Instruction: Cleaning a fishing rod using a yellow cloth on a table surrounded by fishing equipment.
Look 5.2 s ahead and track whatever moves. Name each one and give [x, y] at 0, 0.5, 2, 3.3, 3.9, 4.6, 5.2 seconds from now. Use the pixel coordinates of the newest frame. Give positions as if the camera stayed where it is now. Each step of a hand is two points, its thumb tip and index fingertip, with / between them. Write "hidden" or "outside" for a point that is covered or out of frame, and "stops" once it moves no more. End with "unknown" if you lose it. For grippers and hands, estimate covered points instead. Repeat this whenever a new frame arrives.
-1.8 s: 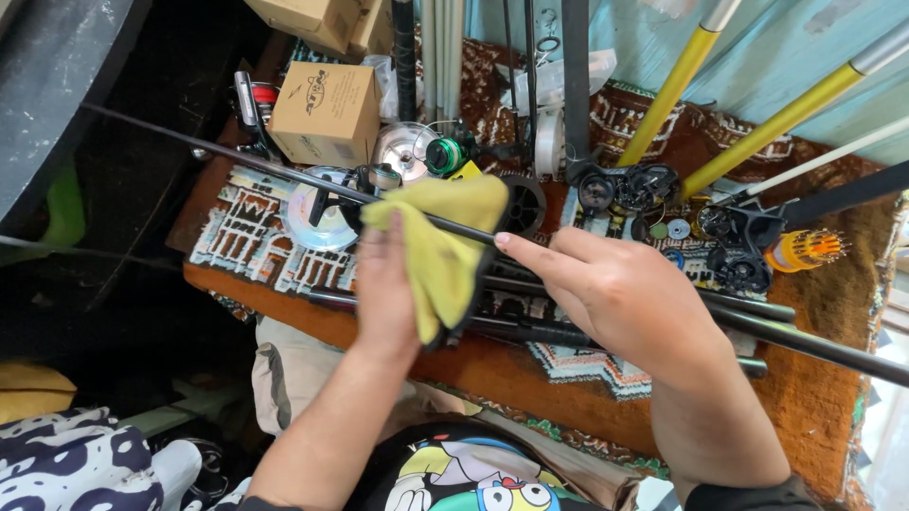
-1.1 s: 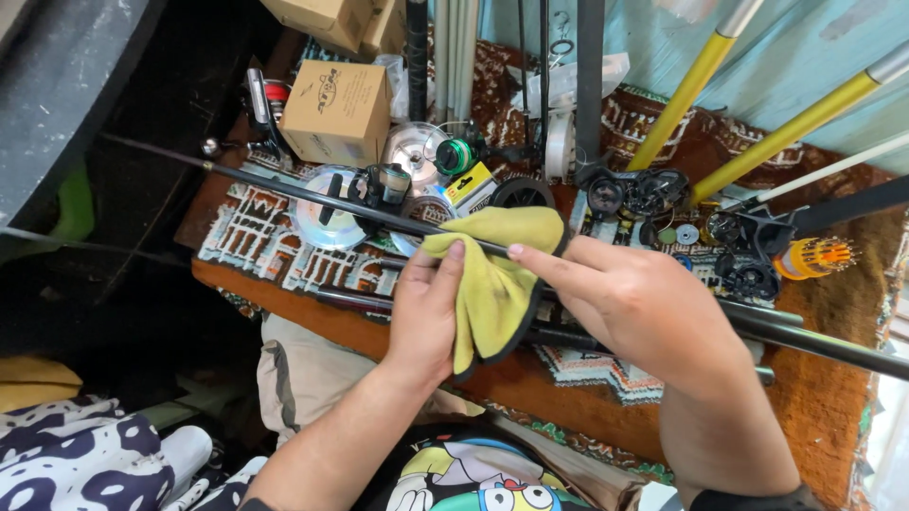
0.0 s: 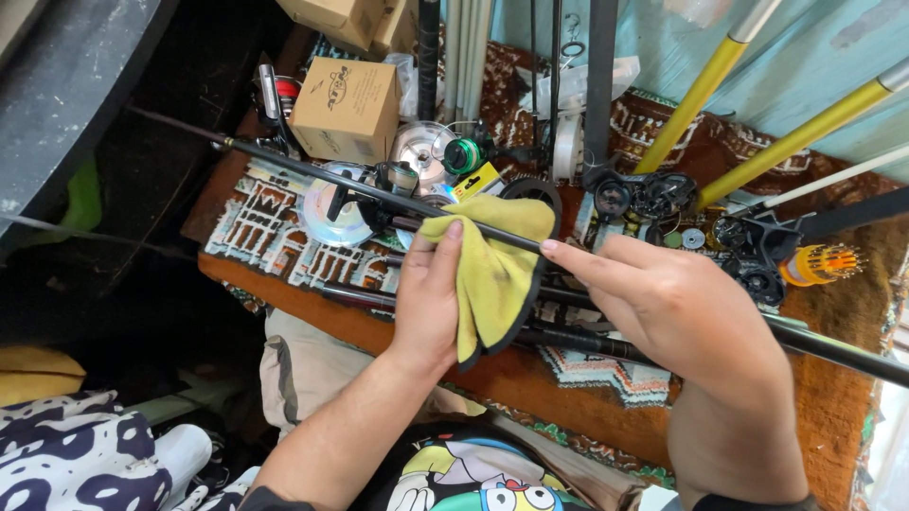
yellow cloth: [494, 270] [466, 253] [543, 262] [526, 254] [488, 250] [478, 244] [468, 239]
black telescopic fishing rod: [523, 243] [516, 237] [568, 243] [573, 244] [514, 235] [540, 234] [537, 236]
left hand: [452, 234]/[470, 222] [421, 216]/[437, 206] [505, 222]/[518, 219] [479, 219]/[494, 213] [446, 220]/[458, 213] [428, 209]/[447, 208] [410, 198]/[436, 195]
right hand: [592, 287]/[552, 244] [582, 282]/[541, 235] [642, 288]/[597, 252] [641, 288]/[598, 250] [573, 281]/[531, 235] [609, 280]/[563, 227] [605, 284]/[559, 233]

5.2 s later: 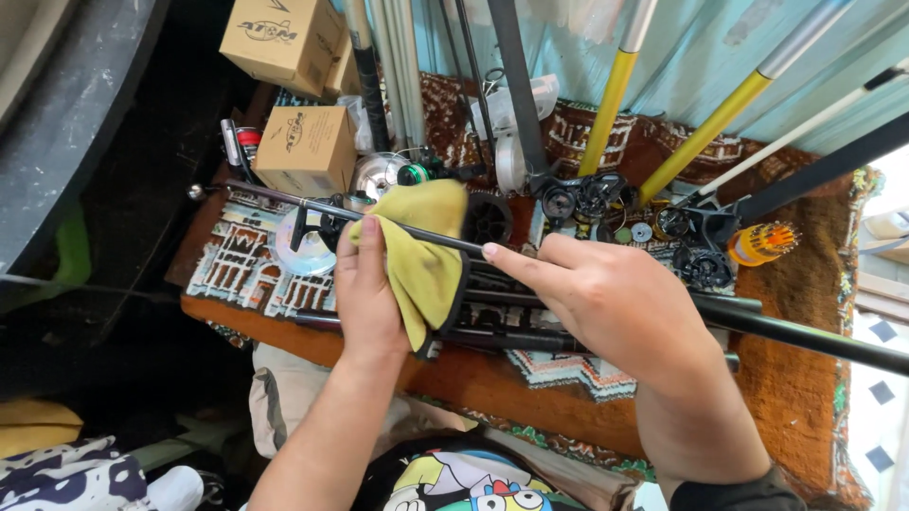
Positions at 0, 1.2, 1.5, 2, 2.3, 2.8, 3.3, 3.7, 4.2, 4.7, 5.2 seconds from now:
yellow cloth: [423, 260] [475, 280] [495, 300] [417, 260] [466, 279] [427, 273] [434, 278] [418, 273] [403, 268] [395, 261] [477, 284]
black telescopic fishing rod: [476, 250] [703, 310] [702, 312] [714, 310] [695, 313] [459, 259] [457, 262] [453, 263] [461, 264] [478, 265] [490, 261]
left hand: [363, 227]/[389, 222] [443, 262]/[436, 249] [469, 270]/[470, 258] [362, 230]/[372, 216] [414, 254]/[430, 240] [362, 242]/[392, 218] [376, 251]/[396, 239] [355, 246]/[380, 233] [338, 239]/[360, 227] [329, 238]/[357, 215] [428, 249]/[447, 241]
right hand: [546, 288]/[495, 245] [528, 283]/[482, 254] [519, 288]/[477, 253] [541, 281]/[495, 241] [518, 293]/[475, 257] [521, 290]/[473, 254] [517, 298]/[473, 259] [515, 299]/[470, 260] [525, 298]/[479, 259] [543, 300]/[501, 261] [563, 299]/[515, 260]

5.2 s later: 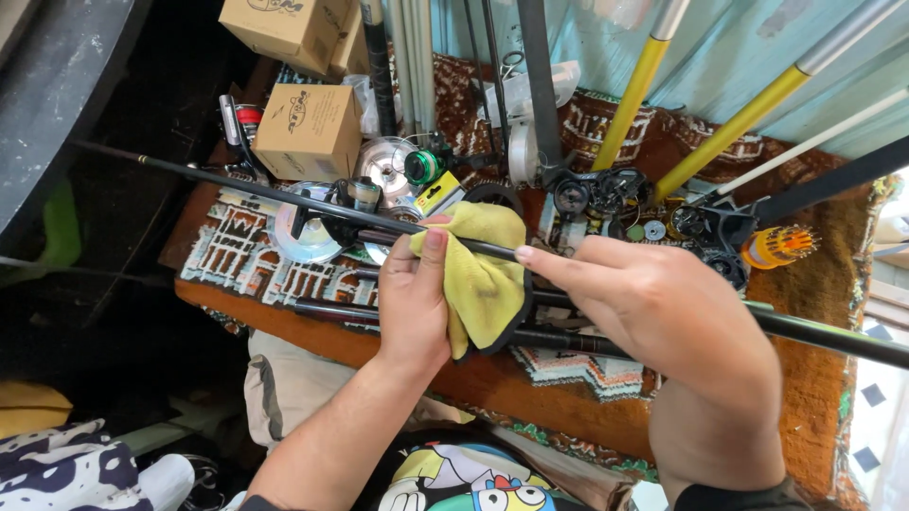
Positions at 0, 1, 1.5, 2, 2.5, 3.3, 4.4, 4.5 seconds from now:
yellow cloth: [483, 275] [522, 277] [513, 272] [492, 268] [505, 294] [422, 246] [458, 259] [458, 266]
black telescopic fishing rod: [500, 253] [525, 251] [519, 252] [498, 249] [474, 255] [492, 246] [719, 313] [718, 315]
left hand: [434, 237]/[453, 229] [481, 243]/[495, 234] [467, 246]/[478, 236] [441, 241]/[452, 242] [468, 260]/[476, 244] [369, 217]/[384, 206] [414, 237]/[417, 216] [427, 244]/[428, 230]
right hand: [574, 294]/[526, 252] [612, 291]/[564, 263] [603, 299]/[552, 263] [563, 286]/[518, 251] [538, 296]/[486, 255] [558, 285]/[510, 243] [543, 281]/[496, 240] [535, 281]/[490, 243]

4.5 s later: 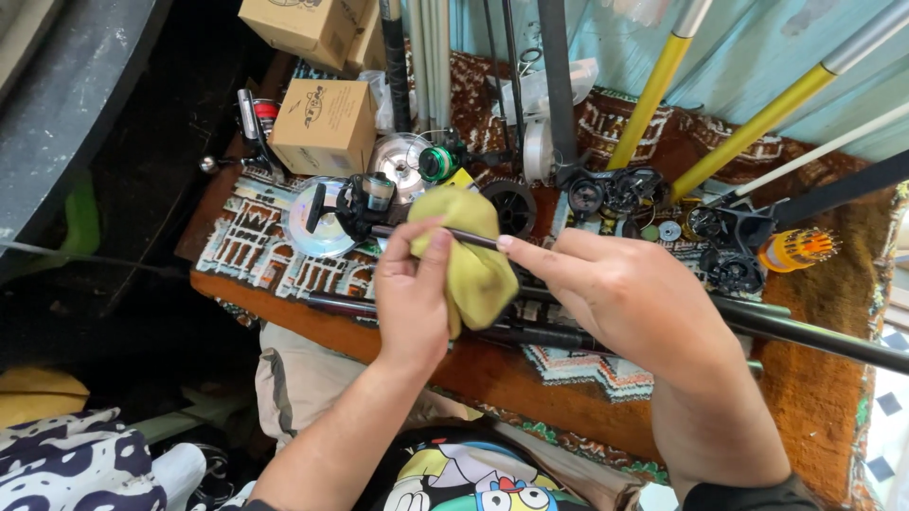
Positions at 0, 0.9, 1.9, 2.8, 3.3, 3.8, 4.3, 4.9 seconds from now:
yellow cloth: [472, 263] [436, 246] [471, 273] [468, 267] [451, 260] [422, 249] [507, 268] [462, 256]
black telescopic fishing rod: [739, 318] [743, 326] [463, 263] [473, 253] [479, 252] [496, 254] [498, 246] [512, 246]
left hand: [442, 240]/[443, 226] [385, 217]/[405, 212] [413, 255]/[436, 256] [415, 239]/[439, 234] [396, 229]/[422, 226] [364, 213]/[393, 206] [464, 237]/[476, 235] [412, 221]/[434, 218]
right hand: [551, 279]/[507, 240] [554, 282]/[508, 236] [533, 312]/[475, 262] [546, 299]/[491, 252] [545, 296]/[495, 253] [568, 298]/[518, 251] [564, 284]/[516, 248] [588, 285]/[537, 248]

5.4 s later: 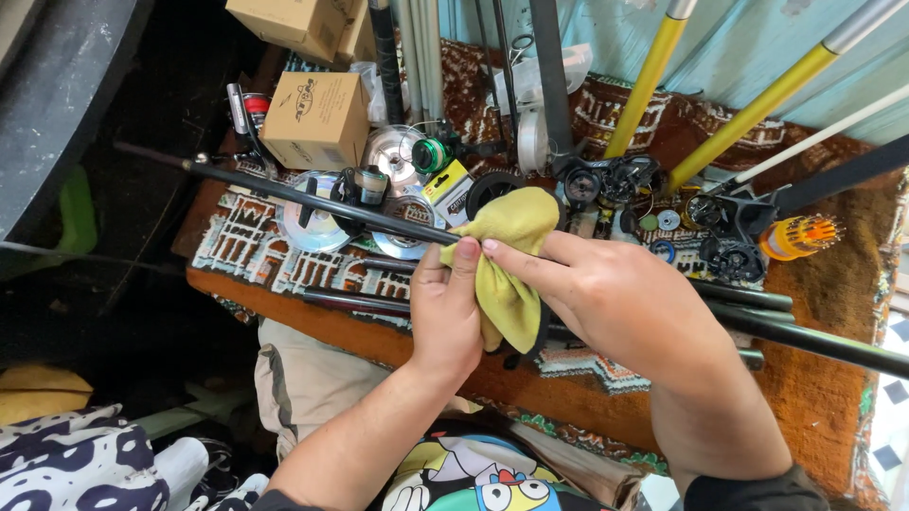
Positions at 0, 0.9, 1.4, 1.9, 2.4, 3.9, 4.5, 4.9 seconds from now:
yellow cloth: [511, 273] [429, 241] [444, 248] [443, 250] [469, 269] [453, 291] [405, 247] [304, 212]
black telescopic fishing rod: [476, 244] [498, 240] [505, 244] [746, 323] [726, 311] [757, 410] [745, 382] [482, 258]
left hand: [466, 247]/[480, 244] [374, 206]/[394, 195] [396, 209]/[416, 196] [390, 214]/[414, 205] [430, 238]/[448, 235] [421, 245]/[439, 239] [360, 219]/[379, 215] [257, 177]/[282, 179]
right hand: [540, 291]/[488, 246] [565, 286]/[518, 239] [572, 289]/[520, 240] [560, 286]/[511, 240] [542, 284]/[494, 248] [462, 270]/[417, 219] [504, 277]/[447, 228] [555, 290]/[500, 254]

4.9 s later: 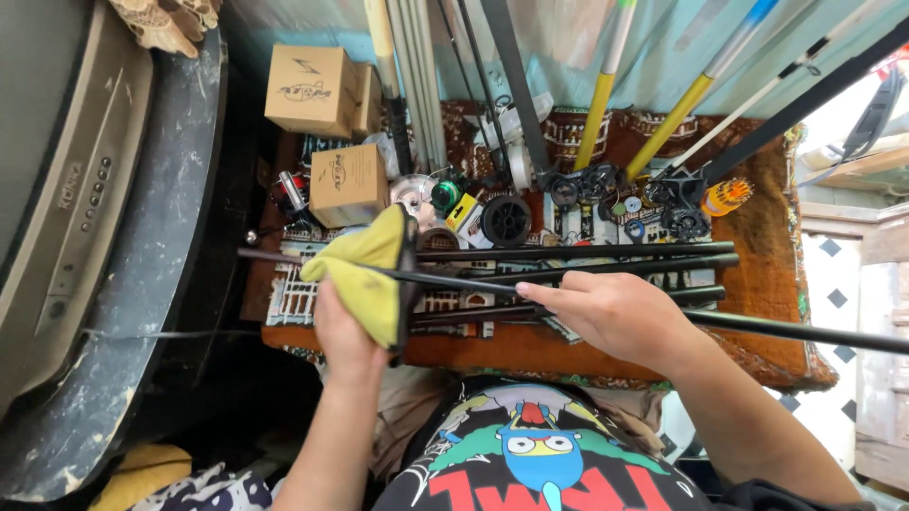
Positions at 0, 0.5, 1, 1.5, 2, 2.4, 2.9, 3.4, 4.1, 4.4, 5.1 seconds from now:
yellow cloth: [366, 280] [411, 290] [473, 302] [513, 294] [489, 284] [502, 290] [488, 284] [510, 291] [487, 294] [409, 279] [497, 296]
black telescopic fishing rod: [508, 291] [540, 298] [549, 306] [530, 279] [523, 275] [699, 313] [702, 315] [679, 311] [659, 312] [515, 276] [540, 284]
left hand: [330, 263]/[346, 260] [373, 274]/[383, 271] [443, 286]/[448, 286] [486, 280]/[488, 275] [452, 267]/[454, 261] [472, 282]/[469, 274] [460, 270]/[456, 255] [494, 289]/[492, 267] [457, 269]/[467, 270] [374, 254]/[390, 254] [476, 278]/[473, 275]
right hand: [557, 302]/[519, 286] [591, 308]/[550, 291] [597, 314]/[561, 298] [581, 297]/[538, 277] [576, 295]/[534, 275] [561, 295]/[522, 278] [561, 293]/[524, 276] [533, 286]/[506, 254] [517, 287]/[479, 271] [554, 290]/[521, 275] [550, 296]/[511, 281]

